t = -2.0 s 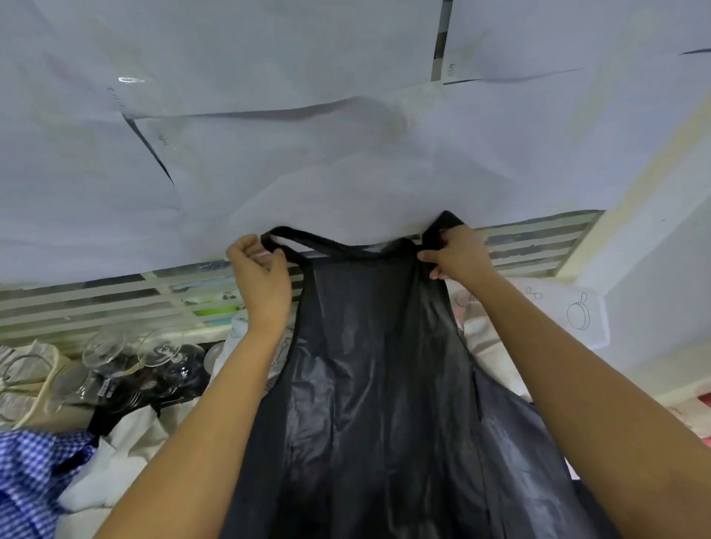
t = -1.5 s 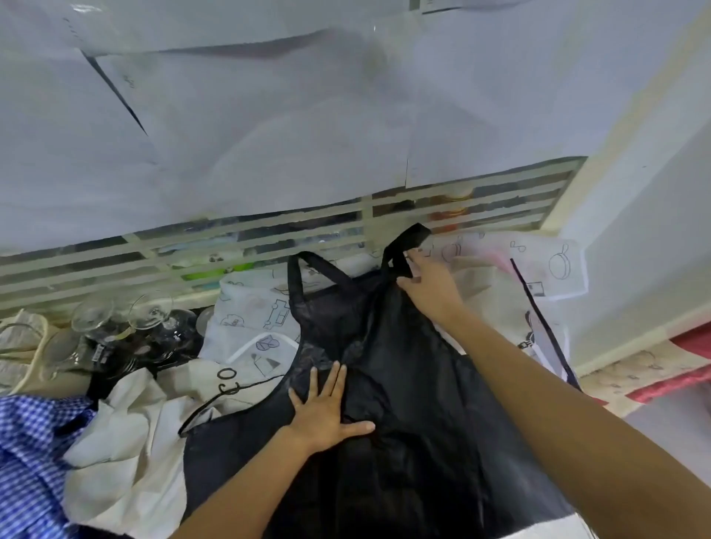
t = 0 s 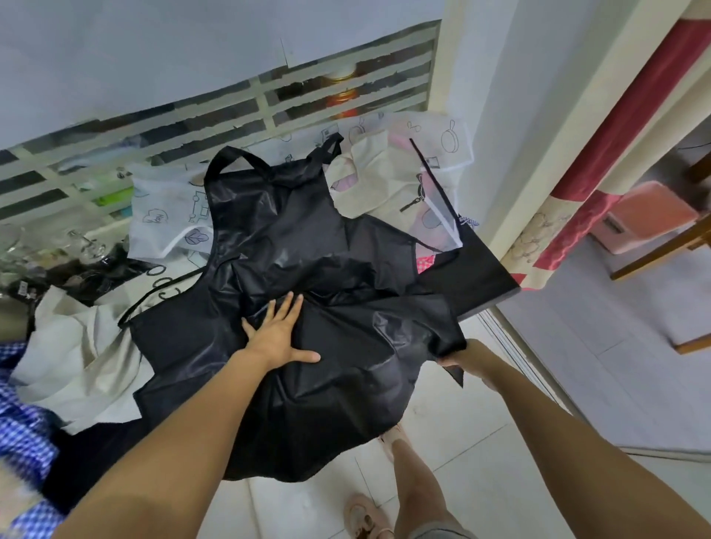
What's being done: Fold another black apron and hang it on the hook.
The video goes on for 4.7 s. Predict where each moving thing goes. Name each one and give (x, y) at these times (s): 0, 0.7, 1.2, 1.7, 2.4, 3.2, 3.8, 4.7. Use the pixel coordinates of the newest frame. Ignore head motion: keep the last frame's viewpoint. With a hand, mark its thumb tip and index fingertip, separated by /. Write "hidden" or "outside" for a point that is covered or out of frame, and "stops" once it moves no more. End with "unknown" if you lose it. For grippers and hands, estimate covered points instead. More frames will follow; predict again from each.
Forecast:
black apron with gold COOKING print: (311, 322) (308, 348) (310, 358) (310, 348) (317, 371) (262, 350) (280, 235) (270, 248)
left hand: (321, 357)/(299, 293) (359, 444)/(374, 479) (366, 456)/(376, 446) (291, 464)/(300, 455) outside/(221, 533) outside (13, 180)/(23, 183) (123, 305)/(126, 319)
right hand: (441, 368)/(445, 366) (429, 392)/(437, 379) (539, 389)/(501, 383) (448, 420)/(457, 396) (463, 452)/(465, 452) (504, 264)/(493, 274) (400, 107)/(377, 129) (376, 263)/(371, 268)

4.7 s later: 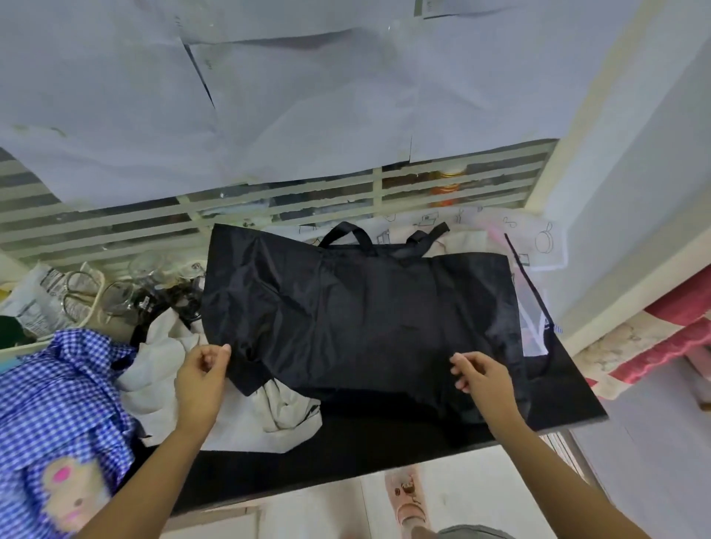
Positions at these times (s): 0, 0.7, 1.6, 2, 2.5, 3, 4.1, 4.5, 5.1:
black apron with gold COOKING print: (361, 322) (366, 335) (365, 380) (372, 369) (375, 361) (379, 360) (373, 366) (372, 369) (368, 384)
left hand: (227, 347)/(225, 360) (236, 361)/(238, 365) (231, 377)/(212, 388) (315, 286)/(315, 275) (320, 248)/(316, 262) (303, 266)/(291, 254) (376, 329)/(366, 307) (360, 344)/(354, 319) (265, 394)/(252, 366)
right hand: (458, 358)/(451, 362) (525, 403)/(521, 414) (474, 347)/(476, 342) (393, 311)/(391, 292) (393, 314)/(389, 293) (390, 305)/(399, 295) (389, 281)/(395, 280) (374, 369)/(368, 347) (464, 381)/(493, 353)

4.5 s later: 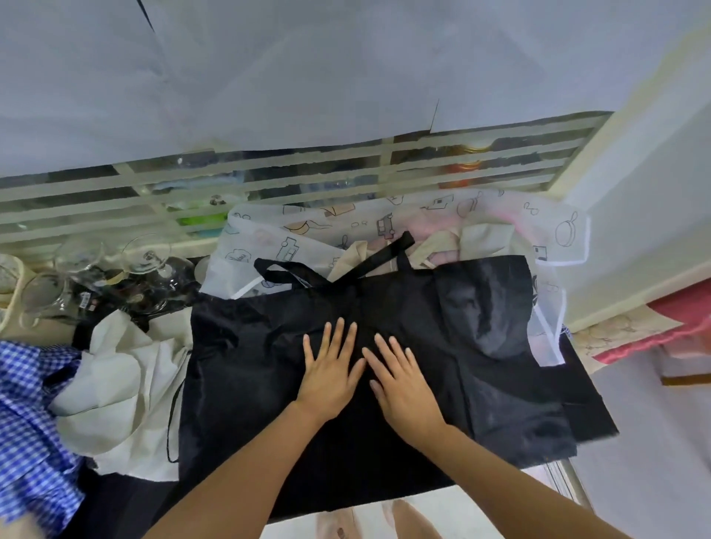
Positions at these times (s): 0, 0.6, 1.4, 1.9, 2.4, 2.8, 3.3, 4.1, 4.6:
black apron with gold COOKING print: (372, 383) (367, 401) (365, 407) (370, 481) (381, 421) (383, 400) (380, 408) stops
left hand: (361, 360)/(350, 322) (245, 418)/(228, 379) (232, 507)/(275, 454) (190, 535)/outside (241, 393)/(235, 392) (228, 369)/(213, 370) (204, 397)/(195, 416) (184, 400)/(162, 398) (318, 443)/(292, 384)
right hand: (374, 381)/(366, 353) (474, 396)/(506, 364) (469, 474)/(447, 442) (549, 464)/(534, 463) (531, 366)/(533, 384) (499, 345)/(493, 349) (451, 361)/(454, 330) (421, 459)/(428, 398) (464, 460)/(487, 396)

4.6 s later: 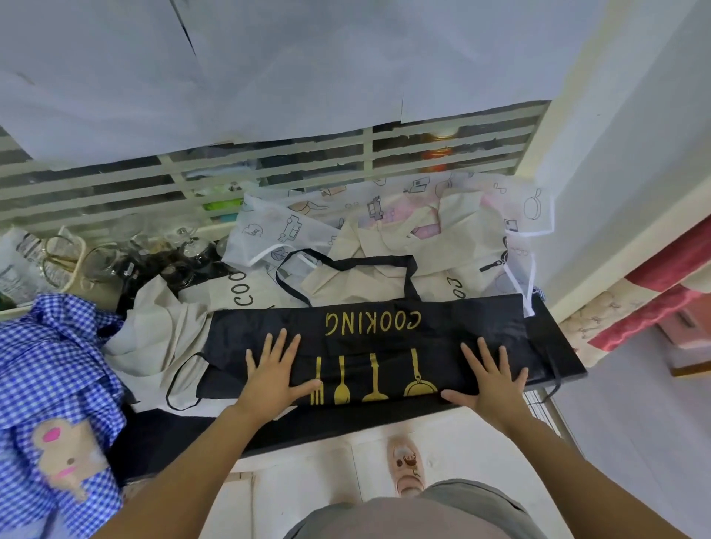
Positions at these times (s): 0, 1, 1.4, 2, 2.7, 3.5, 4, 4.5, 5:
left hand: (317, 377)/(296, 332) (177, 369)/(188, 357) (125, 315)/(131, 310) (284, 345)/(297, 338) (379, 340)/(390, 330) (399, 355)/(389, 338) (463, 355)/(464, 358) (425, 348)/(421, 345) (400, 359)/(402, 353)
right hand: (442, 388)/(464, 342) (382, 373)/(382, 331) (384, 373)/(381, 331) (404, 348)/(399, 334) (543, 401)/(578, 392) (550, 309)/(539, 311) (495, 319)/(483, 313) (501, 344)/(537, 343) (501, 362)/(521, 348)

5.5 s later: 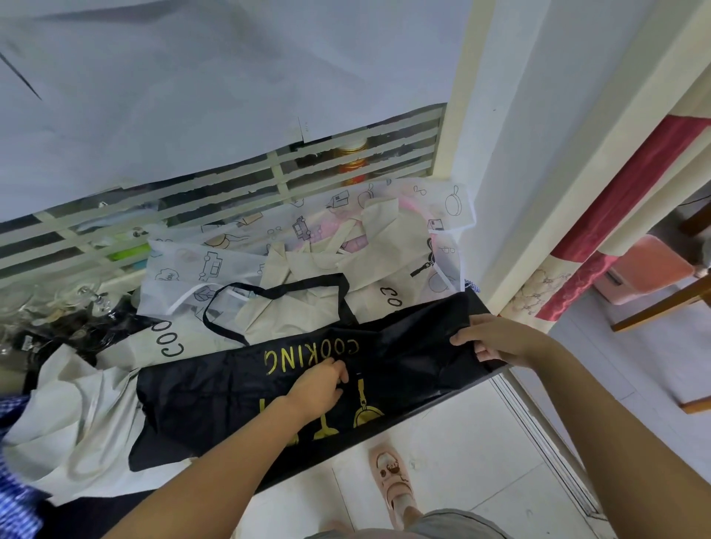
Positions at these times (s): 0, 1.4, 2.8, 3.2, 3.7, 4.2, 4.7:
black apron with gold COOKING print: (311, 380) (228, 408) (242, 416) (213, 442) (230, 433) (221, 436) (208, 422)
left hand: (340, 386)/(344, 376) (154, 432)/(150, 439) (241, 503)/(247, 426) (216, 522)/(224, 447) (222, 508)/(232, 440) (214, 494)/(224, 441) (187, 468)/(205, 443)
right hand: (450, 343)/(440, 340) (270, 372)/(258, 342) (288, 388)/(288, 393) (273, 307)/(278, 303) (382, 284)/(382, 294) (294, 414)/(232, 424) (274, 424)/(239, 411)

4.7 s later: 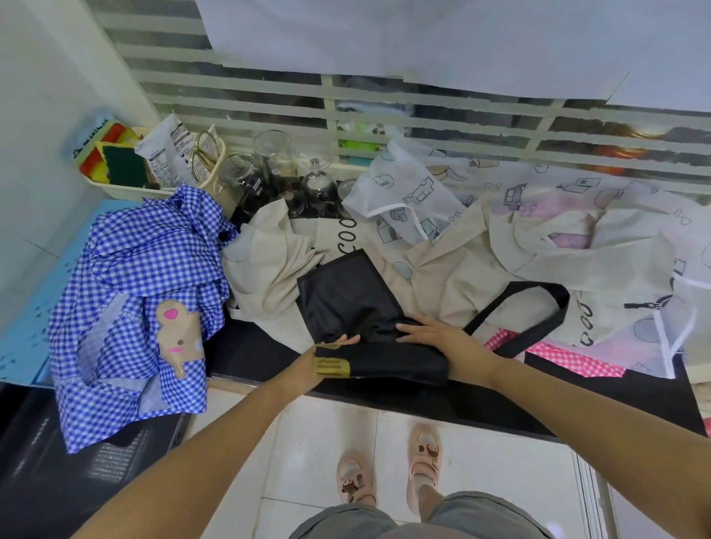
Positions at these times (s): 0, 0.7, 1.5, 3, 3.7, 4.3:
black apron with gold COOKING print: (364, 328) (360, 321) (366, 320) (429, 279) (556, 202) (573, 154)
left hand: (335, 354)/(352, 342) (316, 325)/(309, 345) (343, 359)/(361, 317) (429, 230)/(452, 200) (540, 221)/(497, 200) (573, 160)/(610, 159)
right hand: (419, 365)/(394, 334) (391, 313)/(395, 312) (404, 344)/(370, 317) (430, 256)/(419, 253) (575, 173)/(572, 175) (568, 193)/(544, 181)

